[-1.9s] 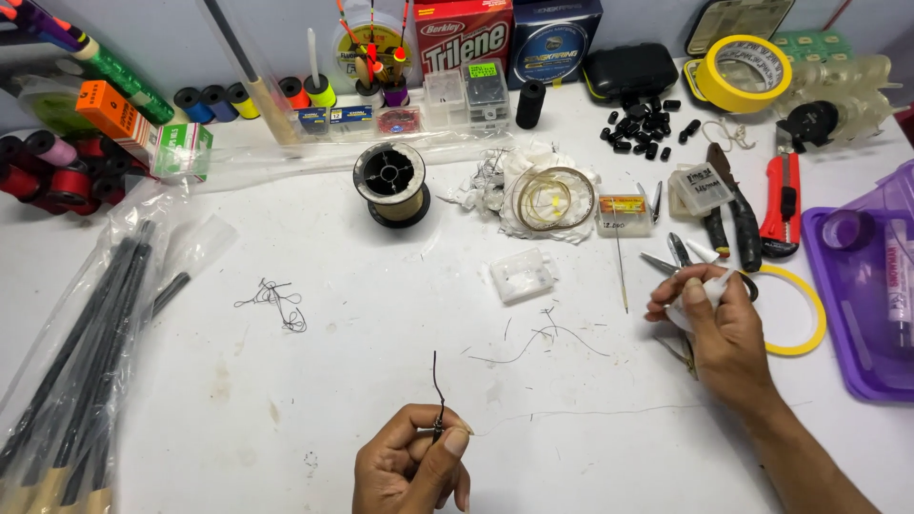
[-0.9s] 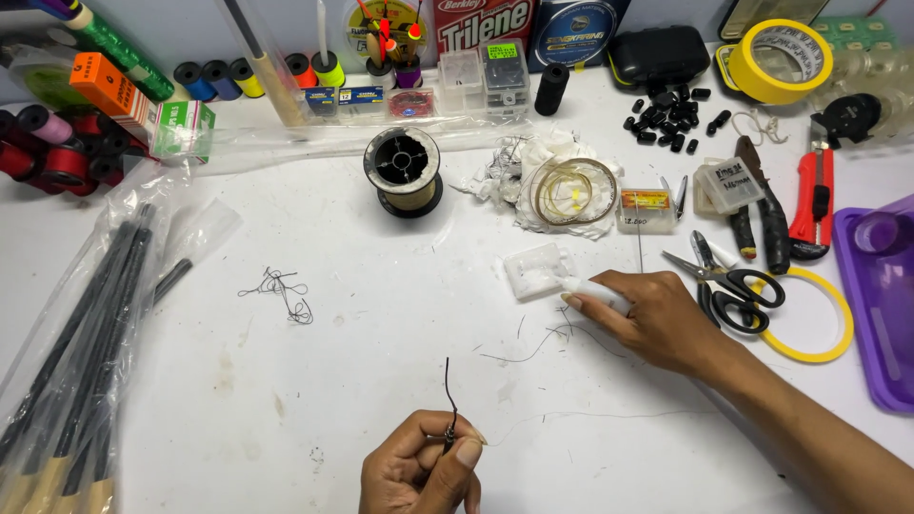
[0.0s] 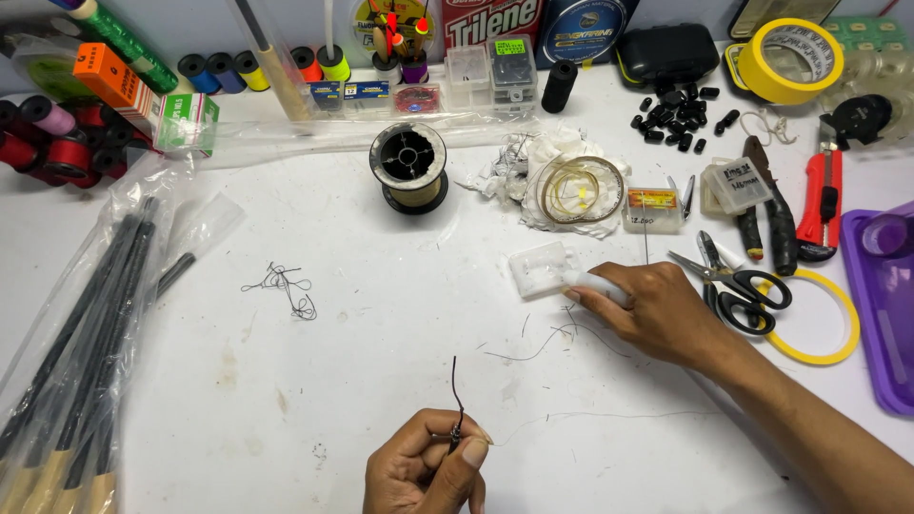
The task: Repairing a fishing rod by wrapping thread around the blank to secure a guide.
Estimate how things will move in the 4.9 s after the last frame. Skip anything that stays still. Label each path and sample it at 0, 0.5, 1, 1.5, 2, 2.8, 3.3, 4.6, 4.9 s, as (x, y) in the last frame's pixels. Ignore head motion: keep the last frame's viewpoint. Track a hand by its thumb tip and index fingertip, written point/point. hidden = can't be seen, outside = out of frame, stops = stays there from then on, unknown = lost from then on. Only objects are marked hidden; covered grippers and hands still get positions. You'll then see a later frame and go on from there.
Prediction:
white glue bottle: (601, 287) (602, 288) (632, 313) outside outside outside (615, 513) outside outside
right hand: (576, 295)/(592, 297) (578, 295)/(592, 298) (612, 320)/(614, 305) outside/(626, 495) outside outside (655, 487)/(600, 468) outside/(566, 495) outside/(583, 482)

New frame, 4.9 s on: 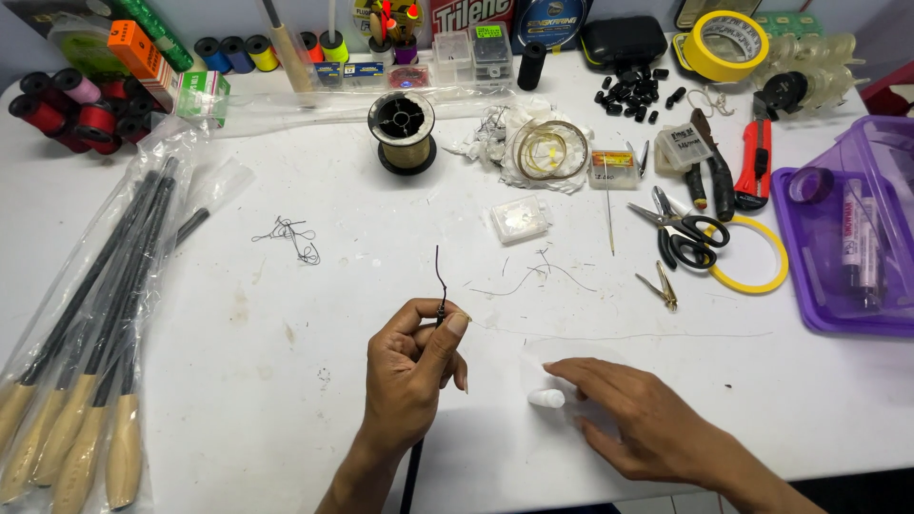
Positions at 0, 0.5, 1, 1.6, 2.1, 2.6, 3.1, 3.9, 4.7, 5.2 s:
white glue bottle: (547, 398) (547, 398) (547, 398) (547, 398) (547, 398) (539, 400) (540, 398) (591, 285) (556, 59) (552, 57)
small white glue cap: (678, 206) hidden hidden (572, 402) (553, 400) (552, 400) (578, 351) (619, 275) (568, 27) (564, 29)
right hand: (580, 420)/(551, 369) (682, 216)/(677, 192) (680, 202)/(671, 178) (584, 415)/(571, 392) (562, 415)/(555, 397) (564, 412)/(550, 397) (571, 400)/(557, 400) (619, 287)/(606, 257) (558, 32)/(565, 8) (549, 43)/(566, 1)

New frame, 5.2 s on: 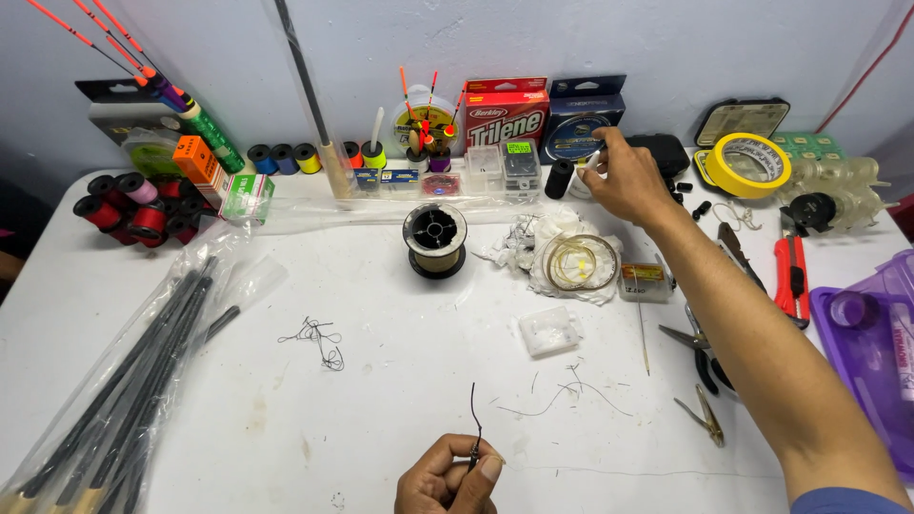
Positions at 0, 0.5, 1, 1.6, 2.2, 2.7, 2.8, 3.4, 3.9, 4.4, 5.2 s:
black fishing rod with cord tip: (474, 458) (478, 462) (485, 468) (499, 469) (504, 465) (503, 462) (503, 462) (503, 463) (509, 473) stops
long thin metal needle: (643, 331) (643, 331) (646, 316) (623, 350) (598, 365) (596, 359) (595, 358) (600, 368) (582, 508) (566, 499) (568, 497)
left hand: (495, 457)/(495, 467) (497, 464)/(500, 475) (508, 473)/(508, 479) (510, 488)/(506, 461) (507, 485)/(501, 466) (506, 483)/(499, 466) (506, 485)/(499, 467) (506, 484)/(499, 467) (514, 494)/(503, 470) stops
right hand: (579, 170)/(595, 133) (621, 239)/(639, 245) (647, 329)/(659, 339) (642, 388)/(648, 392) (619, 375)/(622, 378) (614, 367)/(617, 372) (613, 366)/(616, 372) (620, 376)/(623, 381) outside/(640, 513) outside/(620, 513) outside/(626, 509)

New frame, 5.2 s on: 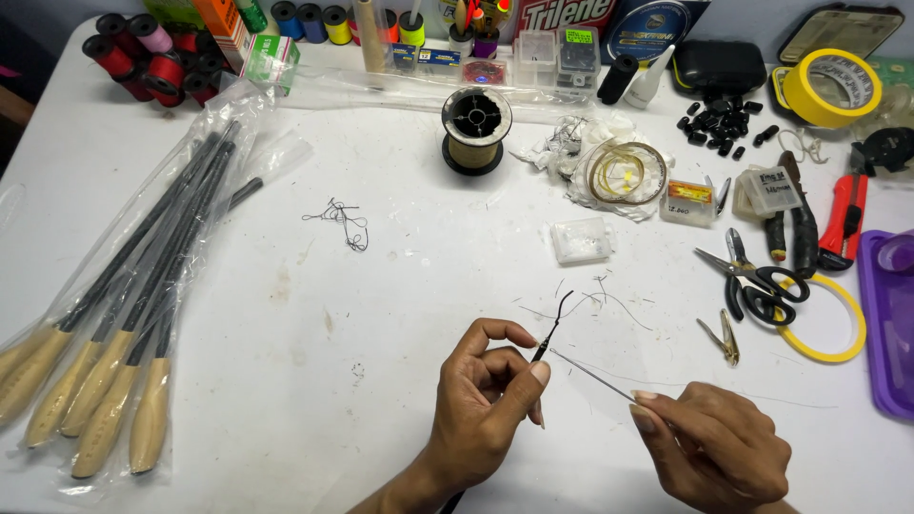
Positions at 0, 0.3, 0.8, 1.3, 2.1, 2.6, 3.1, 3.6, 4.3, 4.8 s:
long thin metal needle: (597, 377) (625, 352) (692, 242) (689, 229) (686, 252) stops
metal nail clipper: hidden hidden hidden hidden (721, 345) (707, 327) (704, 325) (703, 324) (703, 323) (713, 302)
right hand: (641, 400)/(651, 395) (670, 377)/(678, 370) (682, 255)/(688, 267) (684, 244)/(691, 255) (703, 326)/(723, 340) (706, 318)/(714, 344) (700, 313)/(709, 336) (701, 311)/(708, 337) (700, 311)/(707, 336) (710, 293)/(711, 309)

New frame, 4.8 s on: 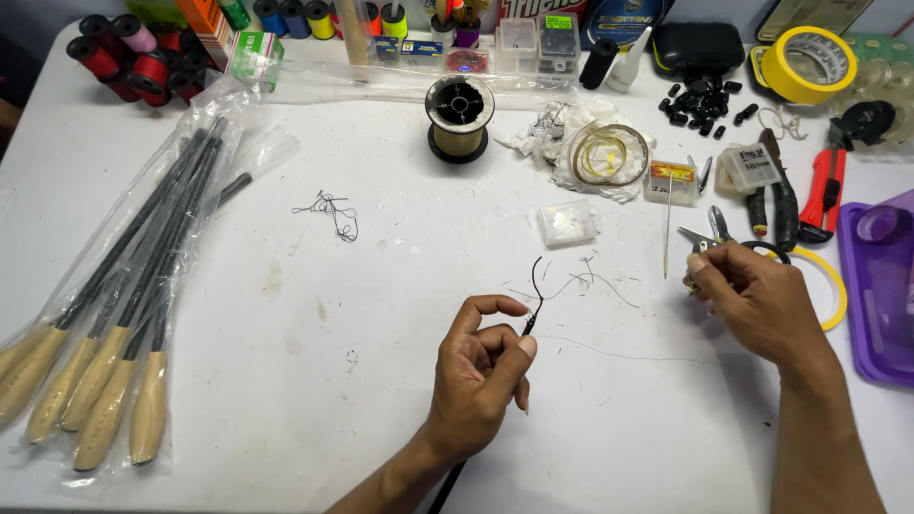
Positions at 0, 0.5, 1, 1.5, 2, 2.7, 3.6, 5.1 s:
black fishing rod with cord tip: (528, 327) (539, 343) (539, 346) (541, 351) (544, 352) (545, 355) (528, 345) (526, 329)
metal nail clipper: (695, 276) (624, 321) (593, 358) (585, 362) (586, 364) (586, 363) (718, 295) (720, 318)
left hand: (530, 342)/(524, 319) (556, 356)/(546, 335) (559, 358)/(558, 364) (562, 366)/(564, 372) (563, 369)/(566, 373) (567, 371)/(567, 378) (552, 356)/(553, 363) (526, 347)/(527, 323)
right hand: (692, 266)/(694, 283) (634, 346)/(645, 315) (601, 393)/(641, 358) (593, 398)/(637, 367) (592, 401)/(643, 376) (597, 396)/(643, 372) (695, 288)/(716, 273) (596, 344)/(585, 350)

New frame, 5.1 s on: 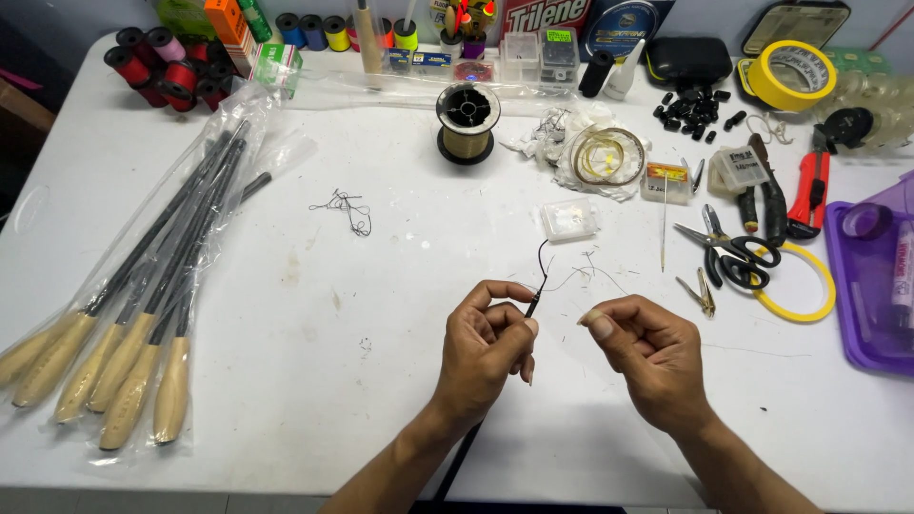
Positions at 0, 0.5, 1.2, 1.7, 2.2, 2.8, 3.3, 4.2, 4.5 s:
black fishing rod with cord tip: (530, 310) (512, 369) (567, 350) (580, 332) stops
left hand: (530, 326)/(531, 305) (510, 299)/(514, 299) (564, 326)/(569, 332) (580, 343)/(586, 330) stops
right hand: (595, 323)/(585, 330) (541, 350)/(525, 353) (628, 254)/(618, 257) (697, 230)/(687, 238) (712, 228)/(701, 239) (687, 231)/(677, 234) (685, 230)/(675, 226) (687, 234)/(676, 236) (656, 251)/(644, 256)

